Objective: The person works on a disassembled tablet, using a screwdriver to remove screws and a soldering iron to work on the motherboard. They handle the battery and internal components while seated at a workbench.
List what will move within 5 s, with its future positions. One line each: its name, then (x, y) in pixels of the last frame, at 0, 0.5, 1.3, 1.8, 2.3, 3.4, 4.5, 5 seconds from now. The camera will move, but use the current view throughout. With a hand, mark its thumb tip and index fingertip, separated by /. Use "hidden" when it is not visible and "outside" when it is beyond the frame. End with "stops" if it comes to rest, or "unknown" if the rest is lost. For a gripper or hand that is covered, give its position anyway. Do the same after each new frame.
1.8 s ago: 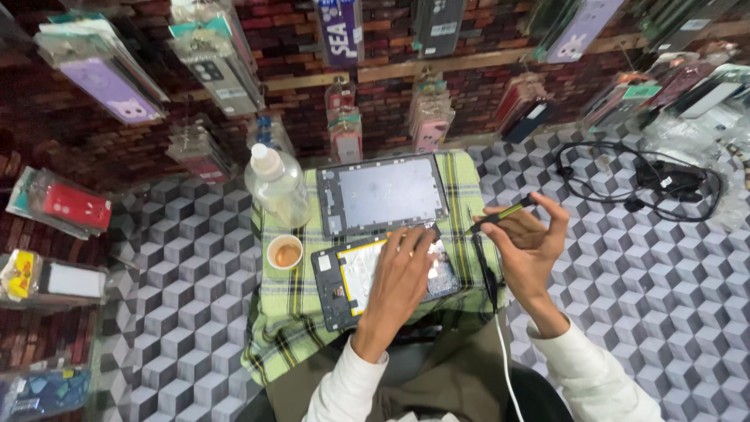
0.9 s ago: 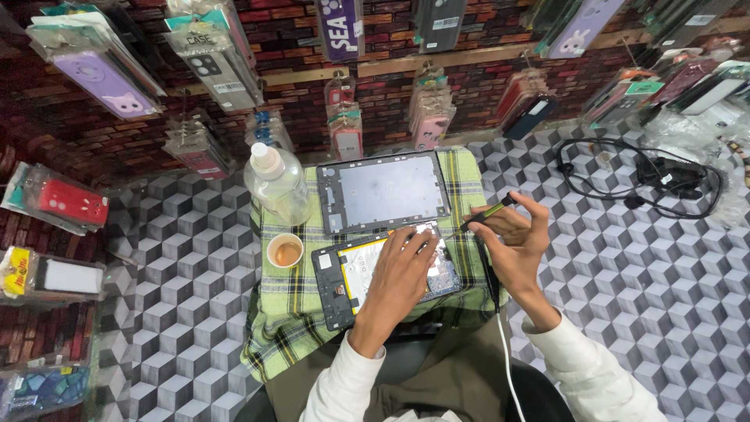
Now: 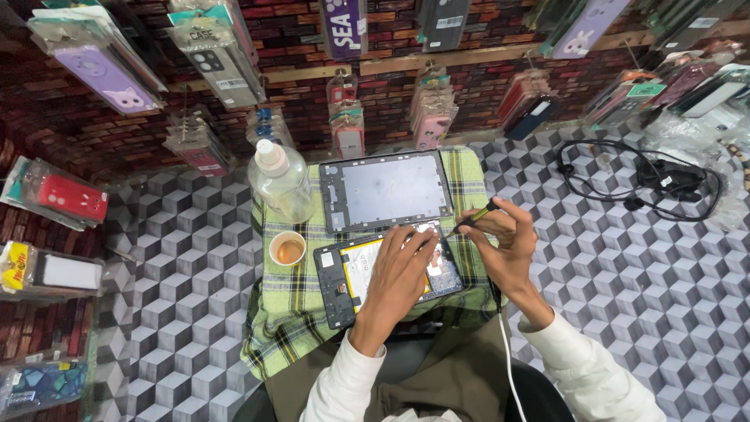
black and green screwdriver: (472, 218) (464, 220) (453, 226) (469, 218) (531, 249) (512, 264) (475, 236) (476, 235)
left hand: (418, 262)/(434, 236) (421, 261)/(435, 235) (425, 256)/(430, 229) (428, 255)/(430, 220) (428, 253)/(430, 224) stops
right hand: (466, 227)/(496, 197) (459, 232)/(483, 204) (449, 237)/(468, 216) (461, 229)/(494, 199) (519, 254)/(517, 229) (498, 262)/(494, 246) (469, 235)/(472, 219) (470, 234)/(473, 220)

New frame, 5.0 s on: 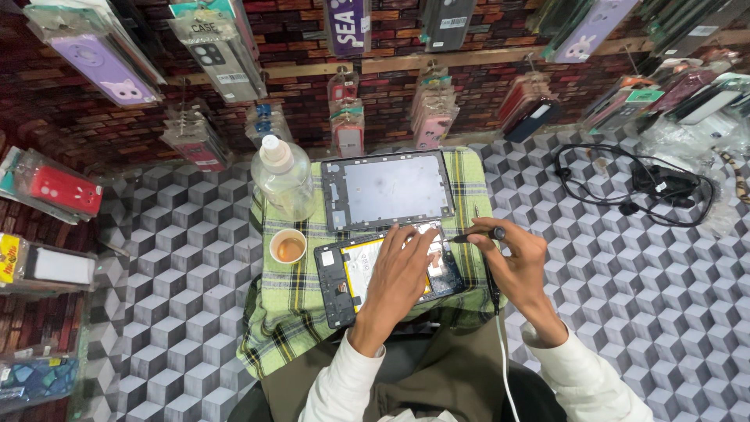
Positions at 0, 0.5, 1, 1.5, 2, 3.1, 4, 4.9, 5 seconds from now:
black and green screwdriver: (477, 236) (477, 236) (475, 235) (464, 229) (452, 235) (456, 225) (457, 221) (568, 229) (585, 236)
left hand: (426, 257)/(434, 228) (426, 257)/(434, 230) (427, 257)/(435, 231) (424, 258)/(434, 229) (422, 257)/(433, 229) (421, 258)/(431, 225) (416, 259)/(434, 221) (440, 276)/(453, 252) (484, 299)/(481, 282)
right hand: (472, 235)/(475, 221) (471, 233)/(475, 221) (467, 234)/(482, 211) (455, 237)/(482, 213) (444, 240)/(470, 225) (451, 238)/(475, 213) (445, 228)/(473, 202) (556, 243)/(621, 207) (570, 253)/(602, 219)

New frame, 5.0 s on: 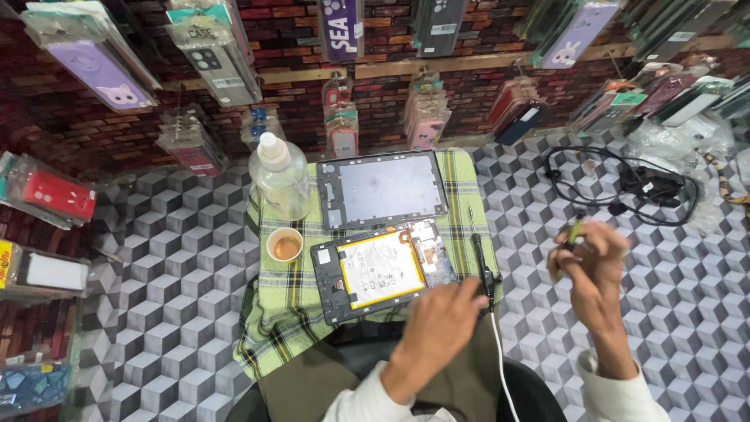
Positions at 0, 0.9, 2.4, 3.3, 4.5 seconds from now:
black and green screwdriver: (573, 234) (519, 287) (527, 252) (498, 253) hidden
black soldering iron with white cord: (482, 259) (498, 262) (548, 249) (627, 242) (512, 247)
left hand: (478, 298)/(475, 281) (498, 291)/(492, 273) (491, 280)/(500, 255) (452, 282)/(470, 248) (487, 304)/(504, 285)
right hand: (560, 251)/(589, 218) (502, 293)/(498, 267) (513, 259)/(512, 241) (594, 246)/(586, 229) (482, 243)/(482, 229)

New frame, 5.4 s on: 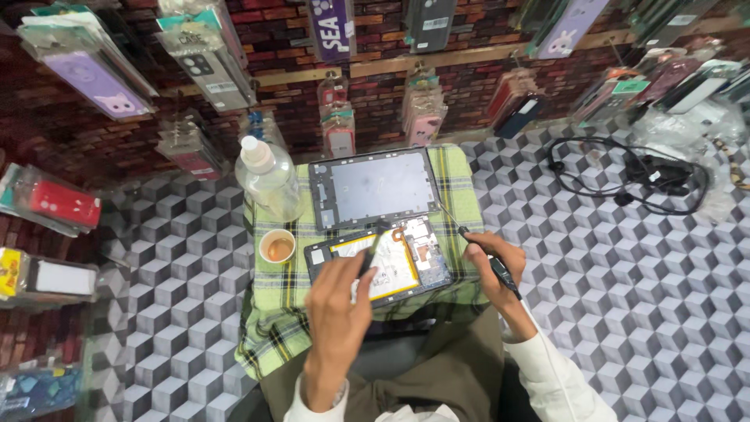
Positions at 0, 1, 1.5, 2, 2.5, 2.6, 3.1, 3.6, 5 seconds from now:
black and green screwdriver: (370, 252) (329, 277) (314, 270) (305, 285) (323, 277) (328, 278) (335, 277) (323, 274) (382, 252)
black soldering iron with white cord: (486, 254) (509, 249) (502, 251) (499, 239) (470, 233) (470, 231) (483, 258) (498, 273) (518, 289)
left hand: (368, 269)/(361, 254) (343, 276)/(333, 268) (332, 263)/(326, 255) (319, 285)/(311, 270) (333, 286)/(328, 277) (338, 289)/(334, 277) (348, 283)/(346, 268) (325, 286)/(333, 276) (394, 253)/(400, 247)
right hand: (472, 247)/(469, 235) (492, 235)/(494, 246) (483, 238)/(488, 250) (483, 231)/(489, 222) (464, 235)/(455, 213) (460, 230)/(456, 215) (463, 251)/(466, 244) (498, 270)/(481, 245) (489, 274)/(500, 279)

